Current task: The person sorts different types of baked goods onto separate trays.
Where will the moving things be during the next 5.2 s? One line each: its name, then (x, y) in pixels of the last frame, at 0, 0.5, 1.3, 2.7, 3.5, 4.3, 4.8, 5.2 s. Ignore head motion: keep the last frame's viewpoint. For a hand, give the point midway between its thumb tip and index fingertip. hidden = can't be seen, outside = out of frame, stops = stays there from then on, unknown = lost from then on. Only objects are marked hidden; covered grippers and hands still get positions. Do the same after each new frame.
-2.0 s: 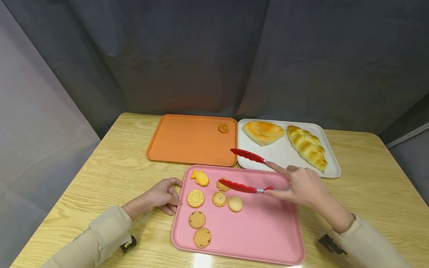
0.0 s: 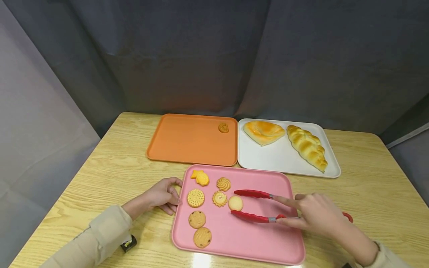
red-tipped metal tongs: (279, 209) (277, 209) (279, 205) (271, 178) (267, 160) (262, 148) (256, 143) (253, 141)
plain pale round cookie: (235, 203) (235, 203) (235, 199) (232, 173) (231, 155) (229, 143) (225, 139) (223, 137)
right hand: (280, 210) (278, 209) (280, 206) (272, 178) (271, 160) (266, 148) (260, 142) (255, 141)

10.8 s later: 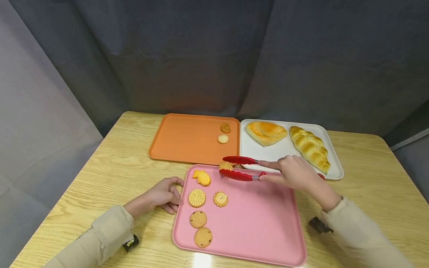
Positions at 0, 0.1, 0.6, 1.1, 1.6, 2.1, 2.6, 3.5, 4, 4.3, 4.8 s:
red-tipped metal tongs: (262, 170) (261, 168) (258, 160) (255, 156) (254, 155) (258, 158) (262, 166) (264, 181) (263, 192) (264, 196) (262, 201)
golden swirl cookie: (226, 167) (225, 165) (224, 156) stops
right hand: (264, 170) (263, 168) (260, 159) (258, 156) (257, 155) (260, 158) (263, 165) (266, 181) (266, 192) (266, 196) (265, 202)

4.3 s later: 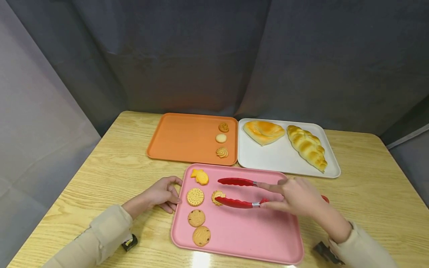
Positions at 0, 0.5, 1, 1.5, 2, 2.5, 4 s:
red-tipped metal tongs: (261, 194) (260, 200) (256, 201) (255, 200) (256, 197) (256, 193) (246, 161)
scalloped flower-shaped cookie: (219, 197) (219, 197) (219, 197) (219, 198) (219, 195) (219, 190) (210, 157)
right hand: (264, 195) (262, 200) (259, 201) (257, 200) (259, 198) (259, 193) (250, 162)

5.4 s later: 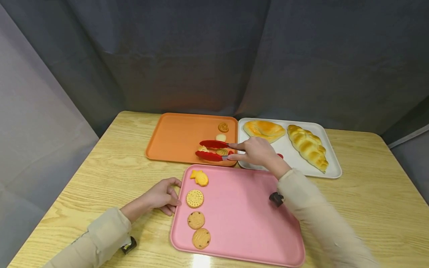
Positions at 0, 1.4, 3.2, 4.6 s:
red-tipped metal tongs: (232, 152) (239, 162) (235, 178) (239, 169)
yellow fish-shaped cookie: (199, 177) (199, 177) (200, 176) (202, 166)
right hand: (235, 152) (241, 162) (238, 178) (242, 169)

